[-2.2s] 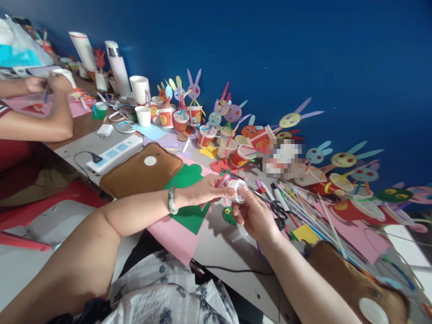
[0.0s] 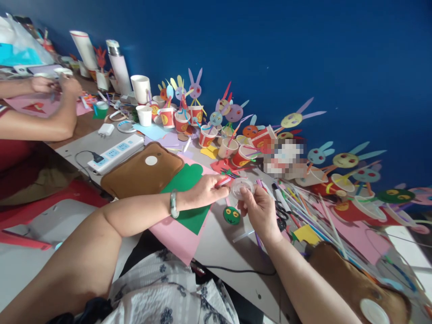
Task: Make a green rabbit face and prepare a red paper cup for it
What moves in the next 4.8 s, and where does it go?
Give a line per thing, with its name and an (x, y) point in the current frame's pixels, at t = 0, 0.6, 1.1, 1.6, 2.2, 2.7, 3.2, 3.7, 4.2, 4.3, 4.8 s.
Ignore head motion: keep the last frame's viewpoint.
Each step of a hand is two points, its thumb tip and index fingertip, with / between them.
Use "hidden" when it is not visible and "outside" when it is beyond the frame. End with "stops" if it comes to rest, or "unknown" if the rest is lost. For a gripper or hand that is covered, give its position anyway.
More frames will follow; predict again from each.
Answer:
white tape roll: (242, 188) (241, 188) (239, 194) (242, 186) (242, 190) (237, 196) (236, 196) (237, 195) (239, 194) (239, 194) (240, 198)
left hand: (230, 189)/(218, 190) (232, 184)/(221, 191) (240, 199)/(246, 192) (241, 185)/(234, 186) (237, 185)/(234, 190) (235, 199)/(229, 195) (231, 200)/(227, 195) (232, 197)/(229, 194) (237, 198)/(233, 195) (237, 197)/(234, 195) (234, 205)/(234, 199)
right hand: (241, 186)/(246, 201) (243, 183)/(240, 196) (242, 183)/(238, 196) (258, 185)/(242, 198) (239, 192)/(239, 188) (235, 198)/(237, 193) (235, 198)/(235, 193) (234, 196)/(236, 192) (236, 196)/(233, 194) stops

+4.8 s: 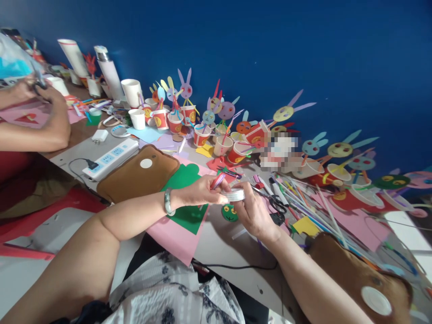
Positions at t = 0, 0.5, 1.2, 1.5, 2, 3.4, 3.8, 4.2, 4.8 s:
left hand: (228, 203)/(229, 196) (226, 202)/(229, 197) (230, 200)/(227, 199) (231, 200)/(227, 199) (226, 198)/(225, 200) (223, 199)/(222, 201) (228, 197)/(222, 201) (227, 201)/(226, 201) (237, 197)/(231, 198)

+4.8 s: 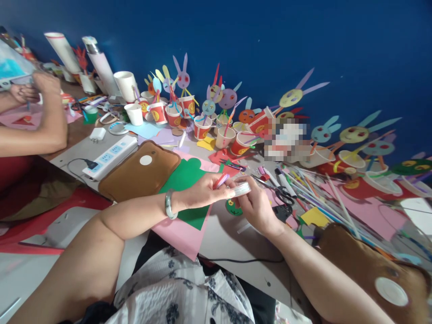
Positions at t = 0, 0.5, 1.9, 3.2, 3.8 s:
white tape roll: (240, 189) (240, 190) (239, 194) stops
red and purple straw pieces: (221, 180) (222, 181) (222, 182) (227, 194) (225, 189)
left hand: (242, 192)/(236, 193) (239, 193)/(237, 194) (236, 194)/(233, 198) (238, 205)/(233, 200) (239, 203)/(233, 199)
right hand: (235, 186)/(234, 188) (239, 189)/(239, 183) (240, 192)/(239, 185) (239, 199)/(235, 201) (245, 200)/(235, 201)

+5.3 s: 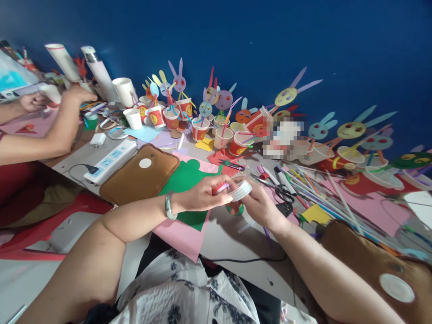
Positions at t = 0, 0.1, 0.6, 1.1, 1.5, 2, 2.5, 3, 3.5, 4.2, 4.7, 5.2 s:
red and purple straw pieces: (221, 188) (221, 188) (222, 187) (222, 183) (221, 180) (220, 181) (221, 183) (219, 180) stops
left hand: (234, 197)/(235, 194) (235, 197)/(236, 195) (236, 196)/(237, 193) (241, 194)/(232, 197) (239, 193)/(231, 196) (238, 193)/(236, 194) (240, 193)/(240, 196) (239, 193)/(232, 193) (232, 192)/(226, 192) (237, 188)/(227, 196) (234, 187)/(228, 194) (227, 191)/(228, 194)
right hand: (232, 187)/(226, 185) (234, 188)/(230, 186) (242, 190)/(237, 180) (242, 191)/(235, 178) (230, 185)/(233, 189) (228, 184)/(235, 198) (234, 184)/(231, 190) (242, 188)/(236, 178) (235, 187)/(233, 177) (232, 187)/(230, 184) (235, 184)/(233, 183) (234, 187)/(236, 181)

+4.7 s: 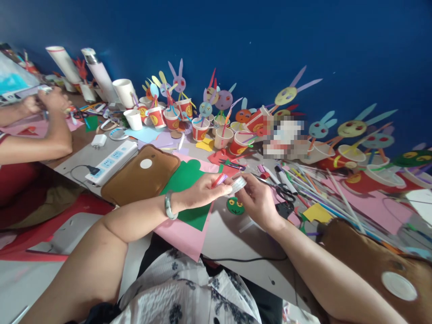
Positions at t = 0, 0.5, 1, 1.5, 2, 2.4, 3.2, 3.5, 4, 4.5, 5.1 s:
white tape roll: (237, 184) (235, 187) (230, 188) (217, 196) (223, 192) (225, 190) (227, 191) (231, 188) (235, 183) (234, 204) (235, 201)
red and purple straw pieces: (220, 179) (218, 180) (212, 171) (211, 173) (212, 169) (213, 168) (213, 168) (212, 169) (213, 171) (219, 187) (220, 183)
left hand: (235, 186)/(229, 193) (228, 191)/(229, 193) (227, 185)/(218, 190) (217, 188)/(210, 187) (220, 182)/(215, 181) (225, 181)/(216, 181) (224, 184)/(217, 184) (227, 186)/(220, 186) (230, 187)/(225, 186) (236, 208)/(225, 206) (238, 202)/(226, 201)
right hand: (236, 184)/(233, 183) (235, 187)/(236, 181) (236, 188)/(231, 192) (227, 202)/(215, 205) (231, 194)/(225, 204) (231, 194)/(223, 203) (232, 196)/(224, 197) (232, 197)/(227, 192) (241, 186)/(232, 180) (238, 201)/(239, 203) (239, 196)/(241, 201)

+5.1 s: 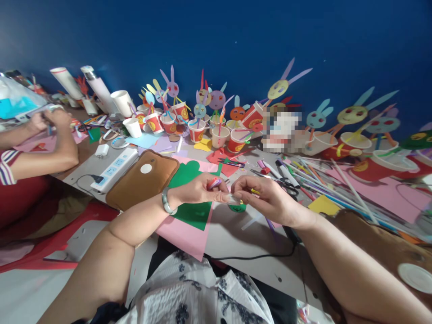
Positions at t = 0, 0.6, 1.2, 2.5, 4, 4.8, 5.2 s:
white tape roll: (232, 198) (232, 189) (230, 188) stops
red and purple straw pieces: (216, 182) (210, 177) (209, 173) (212, 176) stops
left hand: (234, 199)/(224, 200) (227, 192)/(225, 191) (218, 190)/(221, 189) (227, 191)/(220, 191) (221, 189)/(219, 190) (223, 190)/(219, 190) (218, 188)/(221, 188)
right hand: (234, 192)/(237, 198) (230, 195)/(231, 185) (229, 191)/(227, 179) (231, 188)/(226, 183) (228, 189)/(228, 190) stops

